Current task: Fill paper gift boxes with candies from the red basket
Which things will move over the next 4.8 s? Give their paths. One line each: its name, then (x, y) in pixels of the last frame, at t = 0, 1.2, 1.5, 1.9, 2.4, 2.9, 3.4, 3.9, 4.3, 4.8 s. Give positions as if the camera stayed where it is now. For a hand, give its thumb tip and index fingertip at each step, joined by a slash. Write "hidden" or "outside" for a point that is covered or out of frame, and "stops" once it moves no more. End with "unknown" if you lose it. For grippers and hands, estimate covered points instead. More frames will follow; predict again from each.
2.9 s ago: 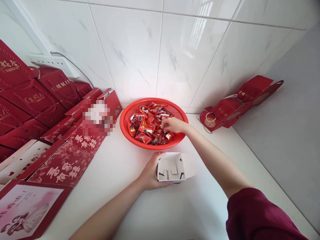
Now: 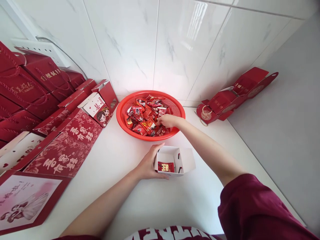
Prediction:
small red gift box with white interior: (170, 161) (169, 160) (169, 161) (169, 158) (169, 160) (174, 163) (174, 163) (177, 157) (172, 158) (169, 161)
dark red candy packet with round emblem: hidden hidden hidden hidden hidden (172, 122) (170, 139) (174, 154) (163, 156) (166, 155)
left hand: (168, 181)/(163, 143) (168, 180)/(164, 144) (168, 179)/(163, 144) (168, 176)/(162, 143) (168, 175)/(162, 142) (157, 141)/(156, 134) (173, 138)/(172, 132) (174, 147)/(170, 143) (165, 163)/(160, 157) (162, 171)/(160, 160)
right hand: (163, 124)/(159, 127) (157, 138)/(159, 129) (160, 135)/(158, 125) (160, 131)/(162, 127) (162, 124)/(163, 123) (177, 121)/(177, 121) (182, 153)/(177, 153) (199, 140)/(196, 141) (170, 164)/(173, 168) (166, 153)/(168, 159)

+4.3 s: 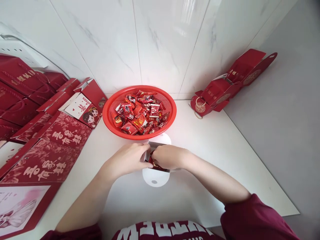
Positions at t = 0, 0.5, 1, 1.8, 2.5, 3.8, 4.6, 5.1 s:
small red gift box with white interior: (157, 159) (154, 164) (152, 162) (153, 162) (154, 162) (154, 163) stops
small red wrapped candy: hidden hidden hidden hidden hidden hidden (157, 137) (157, 152)
left hand: (151, 164)/(146, 159) (147, 174)/(145, 162) (146, 178)/(148, 163) (147, 178)/(147, 164) (148, 178)/(147, 163) (149, 179)/(148, 164) (144, 179)/(140, 172) (145, 177)/(140, 172)
right hand: (158, 164)/(162, 168) (151, 154)/(154, 160) (153, 124)/(152, 127) (142, 113)/(140, 114) (150, 135)/(153, 130) (150, 125)/(152, 122) (157, 143)/(154, 134) (161, 153)/(154, 156)

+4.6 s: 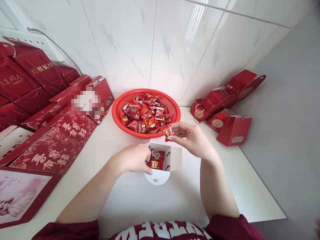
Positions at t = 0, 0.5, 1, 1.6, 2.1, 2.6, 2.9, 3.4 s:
small red gift box with white interior: (159, 161) (159, 159) (162, 159) (162, 157) (161, 159) (160, 163) (155, 165) (151, 167)
small red wrapped candy: (168, 133) (164, 148) (163, 159) (163, 159) (163, 159) hidden hidden hidden
left hand: (152, 172)/(148, 166) (152, 171)/(147, 166) (154, 160)/(149, 158) (147, 169)/(148, 147) (151, 170)/(153, 150) (150, 168)/(151, 153) (141, 156)/(143, 144) (154, 179)/(157, 155)
right hand: (169, 138)/(166, 130) (169, 150)/(161, 152) (172, 144)/(167, 148) (187, 168)/(184, 143) (166, 179)/(174, 148) (167, 170)/(178, 144) (163, 179)/(159, 165) (166, 176)/(157, 167)

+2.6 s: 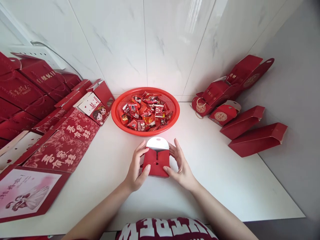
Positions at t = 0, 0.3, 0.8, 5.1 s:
small red gift box with white interior: (158, 160) (153, 161) (148, 164) (11, 45)
left hand: (148, 164)/(148, 151) (139, 153)/(140, 142) (152, 175)/(155, 152) (40, 28)/(6, 18)
right hand: (164, 166)/(175, 140) (161, 175)/(156, 161) (163, 172)/(154, 163) (167, 162)/(159, 160)

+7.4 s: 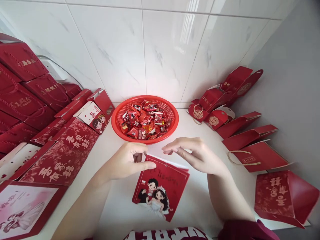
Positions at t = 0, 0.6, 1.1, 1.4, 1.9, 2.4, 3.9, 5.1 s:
red gift box with cartoon bride and groom: (160, 187) (156, 159) (157, 165) (157, 167) (153, 165) (154, 162) (150, 163) (149, 162)
left hand: (156, 165)/(145, 165) (151, 153)/(139, 164) (152, 155)/(152, 156) (156, 160)/(156, 160) (147, 151)/(148, 153) (150, 145)/(150, 146) (138, 155)/(158, 150) (138, 155)/(161, 148)
right hand: (176, 150)/(164, 151) (168, 151)/(161, 154) (163, 154)/(160, 156) (162, 157)/(163, 163) (161, 166)/(153, 160) (163, 165)/(158, 149) (155, 137)/(155, 137) (150, 122)/(153, 117)

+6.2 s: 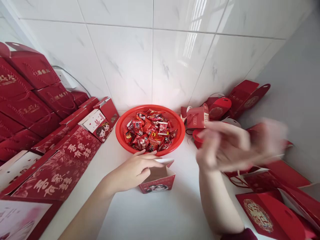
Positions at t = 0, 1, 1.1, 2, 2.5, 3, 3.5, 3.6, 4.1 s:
red wrapped candy: hidden (156, 133) (156, 133) (155, 173) hidden hidden hidden hidden hidden
red candy with white pattern: hidden hidden hidden hidden hidden hidden (140, 134) (146, 128) hidden
left hand: (146, 169)/(167, 167) (146, 170)/(166, 172) (147, 170)/(165, 173) (150, 167)/(163, 175) (144, 155)/(151, 158) (154, 149)/(147, 146) (144, 133)/(145, 129) (146, 126)/(147, 122) (139, 151)/(143, 151)

